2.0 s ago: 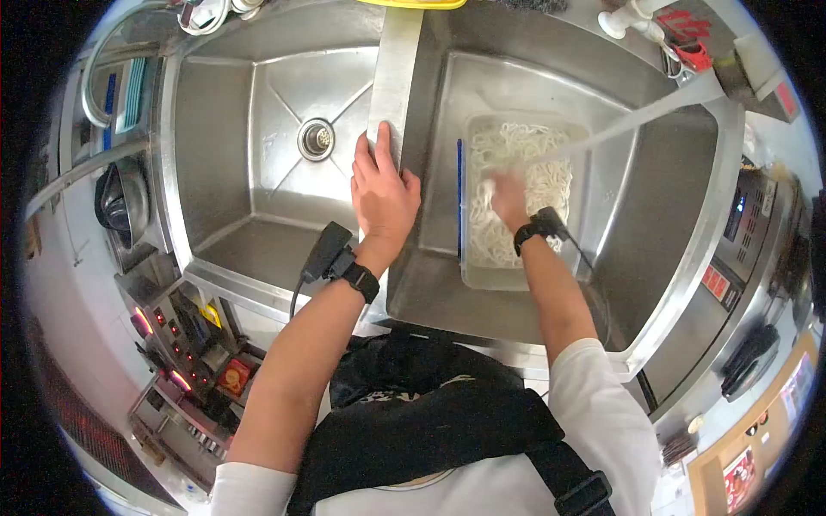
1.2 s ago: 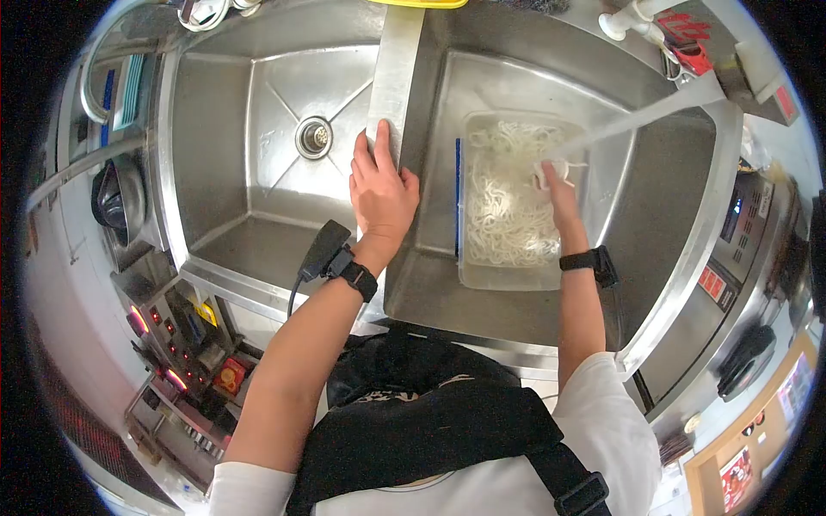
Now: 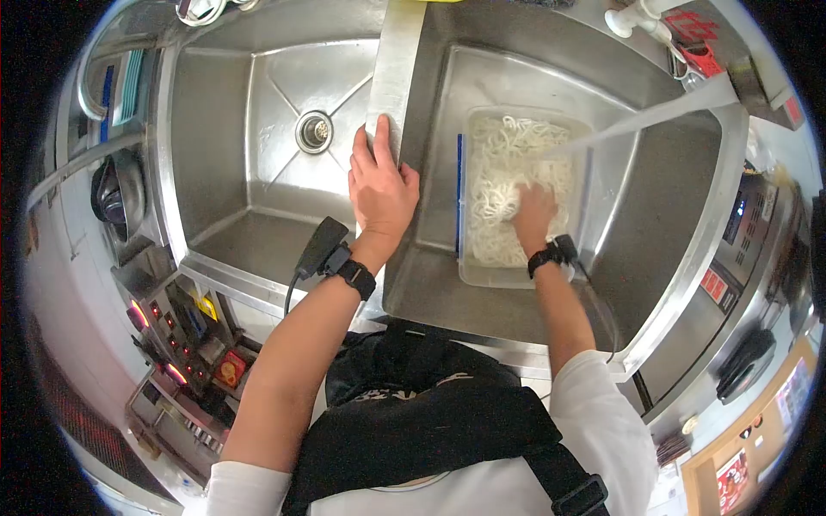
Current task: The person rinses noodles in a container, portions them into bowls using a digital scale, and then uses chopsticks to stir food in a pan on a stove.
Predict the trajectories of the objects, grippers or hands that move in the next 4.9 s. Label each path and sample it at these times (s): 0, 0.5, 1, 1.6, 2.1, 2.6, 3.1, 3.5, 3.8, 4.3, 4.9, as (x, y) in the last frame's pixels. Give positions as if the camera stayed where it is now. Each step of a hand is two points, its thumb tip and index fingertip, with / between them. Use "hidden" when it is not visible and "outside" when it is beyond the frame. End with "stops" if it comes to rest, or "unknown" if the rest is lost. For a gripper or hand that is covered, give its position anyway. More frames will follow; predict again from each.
clear plastic tub of noodles with blue clip: (523, 197) (523, 197) (523, 197) (534, 190) (553, 191) (543, 243) (428, 346) (380, 339) (364, 346) (367, 354) (367, 354)
white plastic faucet: (638, 17) (638, 17) (684, 1) stops
left hand: (401, 168)/(380, 120) (401, 167)/(379, 119) (460, 253)/(461, 228) (502, 278)/(500, 280) (501, 247)/(492, 239) (416, 279)/(405, 266) (292, 318)/(282, 301) (278, 305)/(271, 289) (267, 316)/(251, 290) (357, 320)/(365, 304) (347, 324)/(349, 310)
right hand: (515, 216)/(521, 187) (557, 160)/(563, 144) (679, 14)/(669, 10) (588, 122)/(588, 110) (625, 143)/(630, 142) (675, 226)/(676, 220) (588, 379)/(586, 366) (509, 383)/(511, 377) (497, 384)/(519, 380) (375, 336)/(370, 314) (412, 337)/(418, 326)

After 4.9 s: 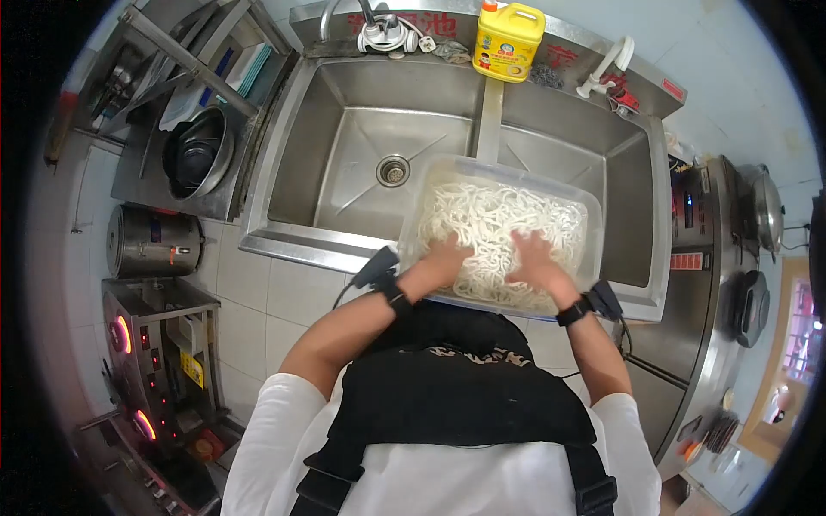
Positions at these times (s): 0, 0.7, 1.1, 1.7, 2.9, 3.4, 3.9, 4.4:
left hand: (456, 265)/(458, 253) (464, 278)/(463, 255) (495, 260)/(499, 244) (494, 231)/(491, 226) (476, 221)/(470, 203) (502, 233)/(506, 216) (460, 250)/(455, 219) (501, 277)/(504, 250)
right hand: (516, 257)/(523, 238) (511, 274)/(511, 247) (490, 249)/(488, 238) (502, 252)/(496, 244) (554, 229)/(548, 221) (508, 237)/(497, 221) (552, 256)/(558, 232) (494, 268)/(488, 252)

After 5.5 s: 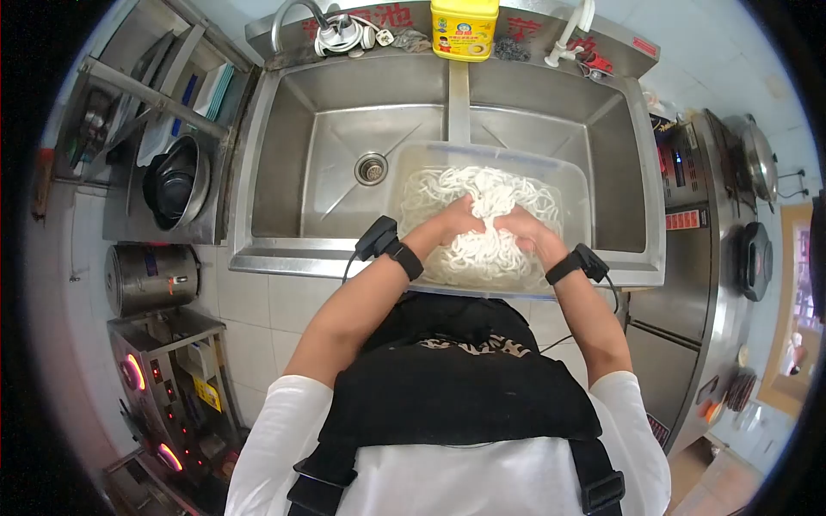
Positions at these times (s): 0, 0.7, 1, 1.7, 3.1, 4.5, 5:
clear plastic tub of noodles with blue clip: (487, 221) (487, 221) (487, 221) (487, 221) hidden outside outside
left hand: (488, 226)/(485, 205) (431, 261)/(432, 218) (483, 251)/(489, 230) (470, 247)/(481, 222) unknown
right hand: (488, 225)/(482, 212) (541, 250)/(549, 216) (479, 253)/(472, 234) (530, 229)/(529, 208) unknown

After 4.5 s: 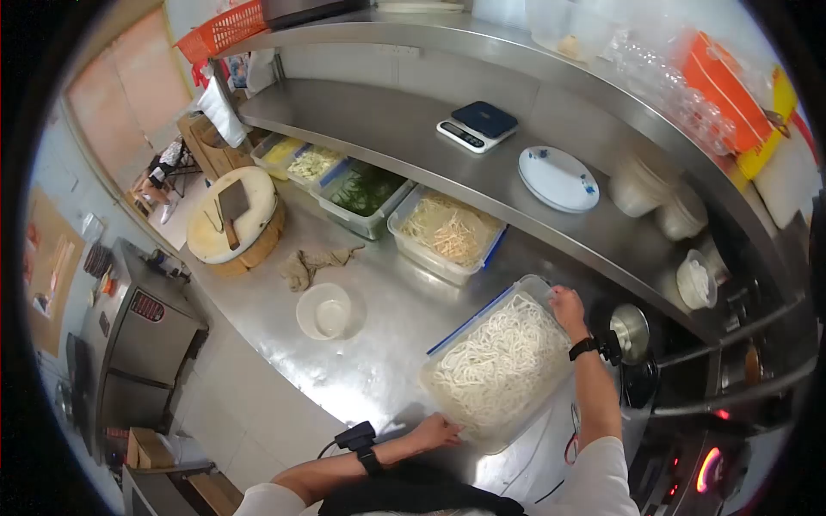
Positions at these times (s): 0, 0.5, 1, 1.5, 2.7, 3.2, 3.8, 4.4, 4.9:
clear plastic tub of noodles with blue clip: (501, 364) (534, 315) (541, 303) stops
blue and white digital scale: (476, 126) (476, 126) (472, 128) (455, 159) (435, 376) (427, 373) stops
clear plastic bowl: (325, 311) (325, 311) (325, 311) (325, 311) (372, 326) (433, 359) stops
left hand: (462, 425)/(454, 432) (526, 356)/(523, 362) (446, 382)/(448, 385) (311, 340)/(315, 344) (344, 331)/(336, 327) (391, 370)/(393, 362) (336, 369)/(340, 365) (342, 369)/(345, 350) (345, 372)/(347, 349)
right hand: (552, 304)/(554, 293) (516, 255)/(520, 244) (449, 154)/(461, 138) (459, 189)/(442, 164) (451, 418)/(455, 404) (436, 423)/(435, 408) (430, 417)/(422, 403) (468, 473)/(485, 448) (500, 328)/(509, 302)

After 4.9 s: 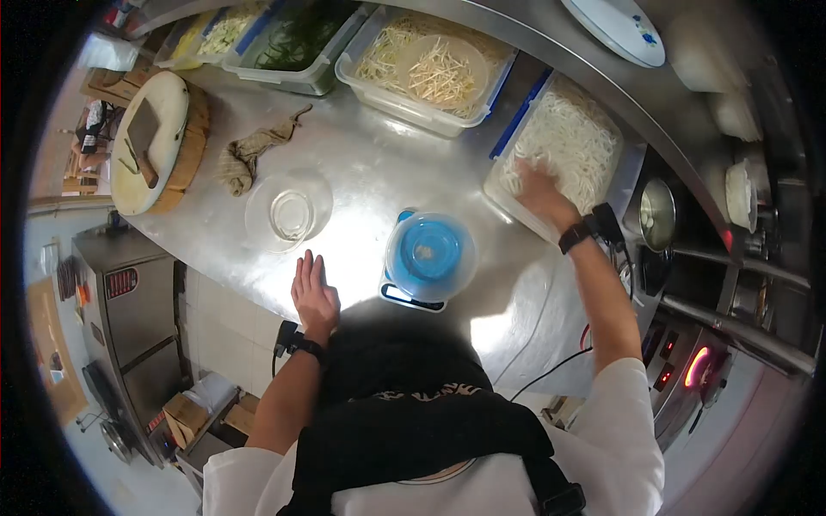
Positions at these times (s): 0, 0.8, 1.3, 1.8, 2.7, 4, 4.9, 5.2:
handful of white noodles: hidden (543, 195) (542, 195) (541, 196) (625, 175) (430, 250) stops
right hand: (514, 197)/(523, 161) (534, 216)/(531, 205) (520, 197)/(532, 170) (539, 196)/(548, 175) (660, 166)/(658, 153) (475, 251)/(476, 231) (458, 281)/(450, 286) (500, 254)/(498, 241)

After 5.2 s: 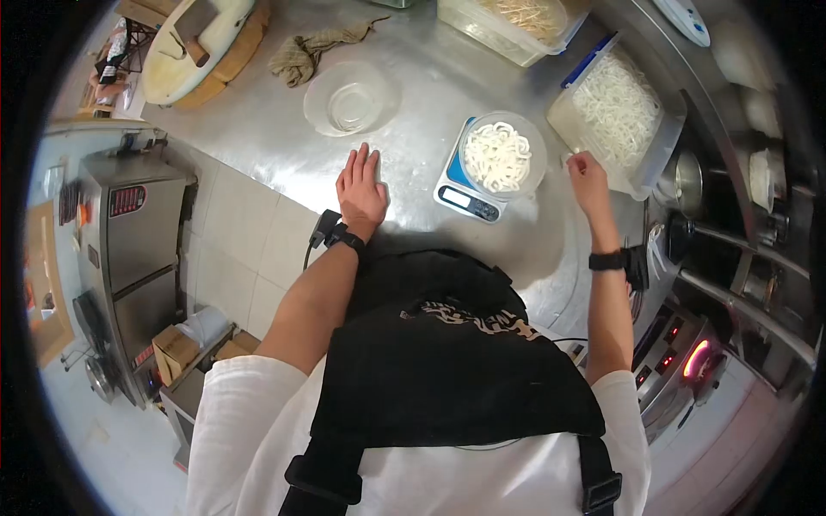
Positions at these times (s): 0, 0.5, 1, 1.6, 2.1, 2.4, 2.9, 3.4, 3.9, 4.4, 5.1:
clear plastic bowl: (502, 155) (502, 155) (502, 155) (502, 155) (502, 155) (502, 155) (502, 155) (591, 230) (622, 251) stops
clear plastic bowl: (345, 99) (345, 99) (345, 99) (345, 99) (345, 99) (345, 99) (345, 99) (345, 99) (431, 112) (496, 151) (496, 151)
handful of white noodles: (497, 156) (497, 156) (497, 156) (497, 156) (497, 156) (497, 156) (497, 156) (587, 229) (617, 250) stops
right hand: (565, 169)/(564, 158) (533, 191)/(538, 182) (625, 160)/(622, 160) (552, 164)/(551, 154) (548, 157)/(547, 148) (564, 173)/(564, 169) (551, 166)/(553, 164) (603, 253)/(597, 248) (625, 277)/(632, 270) (564, 247)/(564, 239) (601, 127)/(608, 125)

